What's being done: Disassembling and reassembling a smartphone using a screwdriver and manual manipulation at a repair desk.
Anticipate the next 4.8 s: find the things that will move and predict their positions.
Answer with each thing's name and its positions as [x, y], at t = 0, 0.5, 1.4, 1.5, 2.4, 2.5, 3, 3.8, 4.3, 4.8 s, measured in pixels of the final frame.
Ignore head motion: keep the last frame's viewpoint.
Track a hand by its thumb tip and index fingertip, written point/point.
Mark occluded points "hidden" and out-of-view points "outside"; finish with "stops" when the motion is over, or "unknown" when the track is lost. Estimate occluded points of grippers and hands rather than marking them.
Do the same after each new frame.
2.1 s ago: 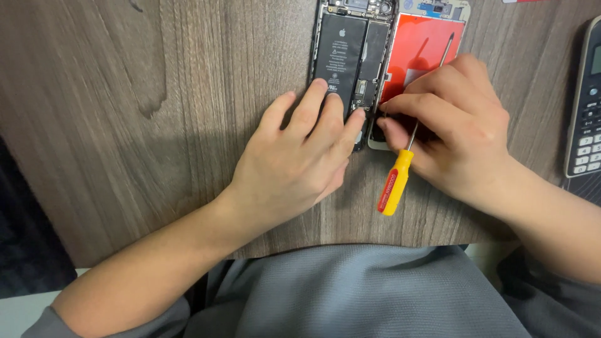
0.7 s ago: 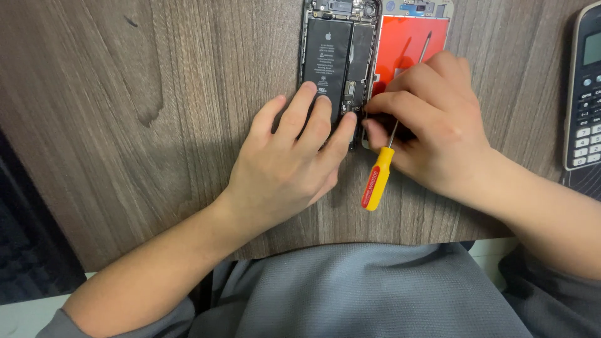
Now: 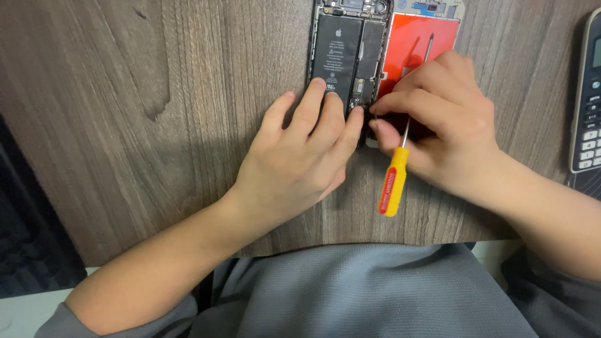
yellow and red screwdriver: [400, 155] [416, 153] [443, 148] [446, 147] [453, 152] [461, 149] [400, 142] [392, 151] [383, 151] [383, 154]
black phone body with exposed battery: [347, 68] [347, 66] [346, 71] [345, 72] [348, 67] [346, 68] [343, 72] [340, 70] [327, 65] [317, 70]
white phone screen panel with red backing: [415, 69] [418, 66] [418, 64] [417, 64] [423, 66] [423, 65] [417, 68] [413, 66] [406, 60] [407, 67]
left hand: [342, 146]/[357, 111] [347, 140]/[366, 109] [339, 134]/[349, 114] [341, 132]/[352, 113] [371, 124]/[365, 124] [372, 132]/[363, 134] [367, 138]/[359, 141] [337, 154]/[343, 97] [333, 151]/[327, 98] [338, 137]/[328, 113]
right hand: [372, 120]/[377, 109] [380, 120]/[382, 111] [394, 110]/[394, 109] [396, 110]/[396, 107] [412, 109]/[402, 106] [420, 103]/[404, 108] [387, 108]/[385, 101] [379, 119]/[365, 107] [376, 107]/[351, 102] [374, 116]/[353, 108]

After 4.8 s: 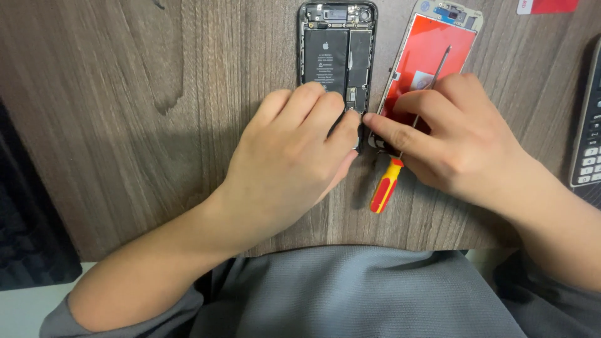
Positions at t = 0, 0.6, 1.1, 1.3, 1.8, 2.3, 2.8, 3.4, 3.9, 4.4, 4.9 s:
yellow and red screwdriver: [395, 164] [386, 172] [382, 170] [383, 171] [392, 166] [423, 156] [431, 152] [393, 171] [388, 174] [384, 174] [385, 180]
left hand: [351, 144]/[345, 121] [348, 138]/[351, 115] [343, 132]/[348, 114] [343, 135]/[350, 113] [343, 134]/[343, 114] [342, 138]/[332, 120] [344, 139]/[348, 117] [343, 135]/[334, 126] [338, 140]/[334, 121] [340, 138]/[347, 115] [340, 130]/[329, 125]
right hand: [388, 126]/[368, 117] [383, 124]/[369, 113] [388, 116]/[368, 110] [389, 116]/[367, 110] [390, 128]/[374, 116] [412, 111]/[396, 106] [421, 110]/[401, 104] [394, 131]/[376, 121] [389, 137]/[369, 123] [379, 139]/[367, 123] [382, 146]/[364, 132]

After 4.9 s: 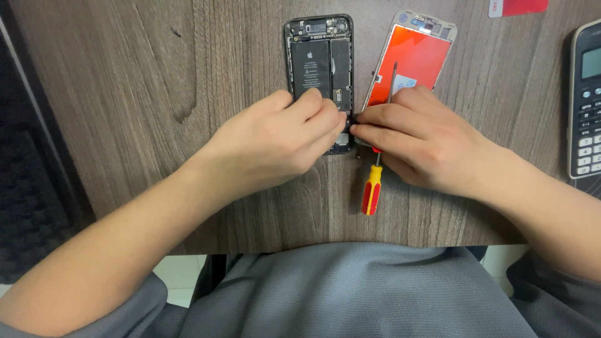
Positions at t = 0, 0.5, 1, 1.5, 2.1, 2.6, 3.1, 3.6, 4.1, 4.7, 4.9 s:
yellow and red screwdriver: [376, 171] [378, 164] [449, 195] [468, 151] [387, 143] [363, 146] [357, 145] [349, 143] [363, 172] [367, 181] [351, 180]
white phone screen panel with red backing: [407, 82] [410, 81] [410, 84] [410, 84] [394, 77] [385, 69] [386, 70] [390, 67] [408, 75] [407, 78] [378, 86]
left hand: [330, 125]/[321, 122] [326, 129]/[321, 129] [318, 130]/[314, 134] [326, 115]/[326, 109] [291, 82]/[303, 84] [304, 88]/[298, 93] [303, 95]/[311, 81] [320, 98]/[321, 89] [314, 96]/[327, 82] [310, 97]/[326, 82] [303, 107]/[316, 88]
right hand: [371, 140]/[354, 128] [382, 129]/[362, 117] [448, 152]/[431, 137] [411, 113]/[404, 108] [350, 118]/[357, 119] [347, 105]/[342, 108] [341, 104]/[337, 108] [343, 110]/[344, 109] [351, 107]/[360, 126] [355, 130]/[359, 139] [335, 138]/[342, 140]

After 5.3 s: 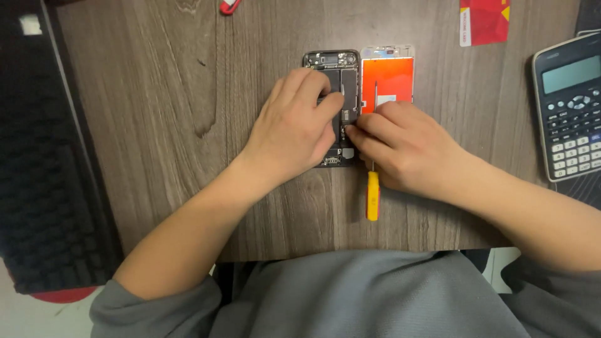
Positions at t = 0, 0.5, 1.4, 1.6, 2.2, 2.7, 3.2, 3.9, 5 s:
yellow and red screwdriver: [373, 177] [366, 175] [359, 198] [363, 179] [382, 180] [380, 177] [378, 180] [377, 188] [374, 187]
left hand: [322, 113]/[335, 105] [322, 119]/[328, 108] [327, 126]/[333, 107] [324, 123]/[334, 106] [321, 120]/[329, 109] [325, 122]/[331, 111] [327, 122]/[334, 110] [329, 123]/[333, 113] [334, 161]/[345, 141]
right hand: [357, 144]/[356, 137] [359, 134]/[351, 133] [346, 143]/[353, 149] [359, 134]/[356, 142] [379, 138]/[355, 134] [381, 133]/[352, 132] [377, 134]/[352, 132] [367, 143]/[347, 134] [374, 150]/[358, 138]

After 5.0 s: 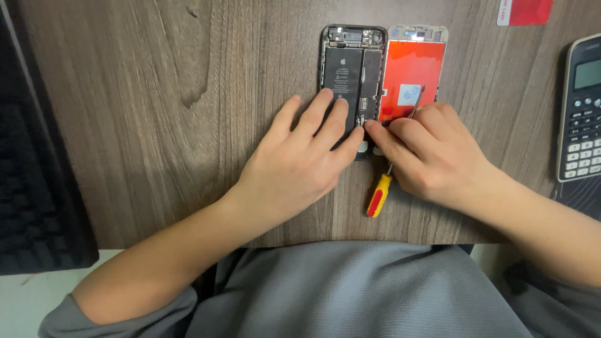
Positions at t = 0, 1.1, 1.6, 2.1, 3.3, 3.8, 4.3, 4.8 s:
yellow and red screwdriver: [385, 179] [382, 187] [383, 184] [389, 184] [499, 176] [444, 165] [439, 160] [460, 154]
left hand: [343, 148]/[358, 126] [358, 143]/[362, 120] [360, 134]/[357, 119] [360, 139]/[363, 122] [354, 137]/[360, 125] [348, 145]/[364, 121] [343, 152]/[363, 118] [343, 150]/[360, 125]
right hand: [388, 138]/[372, 123] [394, 139]/[370, 125] [397, 140]/[375, 128] [402, 143]/[378, 129] [483, 144]/[464, 103] [424, 117]/[410, 107] [419, 120]/[411, 99] [435, 113]/[430, 95]

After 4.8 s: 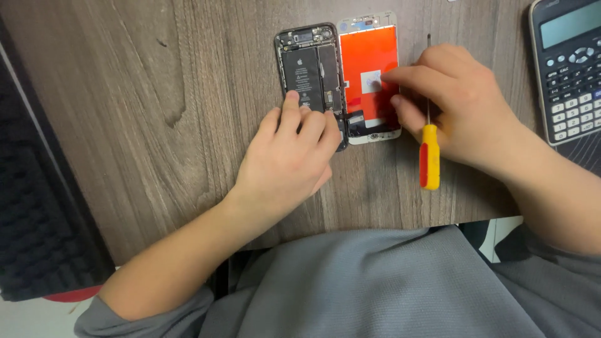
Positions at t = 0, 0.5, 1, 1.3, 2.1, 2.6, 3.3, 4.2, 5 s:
yellow and red screwdriver: [430, 131] [483, 114] [572, 50] [429, 92] [399, 56] [415, 38] [449, 60] [417, 111] [380, 132]
black phone body with exposed battery: [311, 87] [312, 85] [312, 89] [312, 89] [311, 86] [311, 86] [310, 84] [306, 85] [284, 82]
white phone screen panel with red backing: [370, 78] [372, 77] [372, 77] [372, 77] [370, 81] [374, 81] [367, 78] [346, 86] [317, 89]
left hand: [319, 144]/[327, 118] [319, 144]/[330, 118] [300, 121]/[286, 79] [294, 112]/[265, 102] [359, 153]/[353, 100] [359, 147]/[353, 103] [341, 130]/[339, 105] [346, 118]/[334, 118] [305, 108]/[298, 133]
right hand: [400, 96]/[390, 79] [429, 82]/[398, 74] [505, 18]/[480, 20] [408, 65]/[410, 30] [374, 45]/[395, 14] [398, 19]/[404, 10] [400, 33]/[394, 1] [363, 87]/[359, 37] [333, 139]/[342, 74]

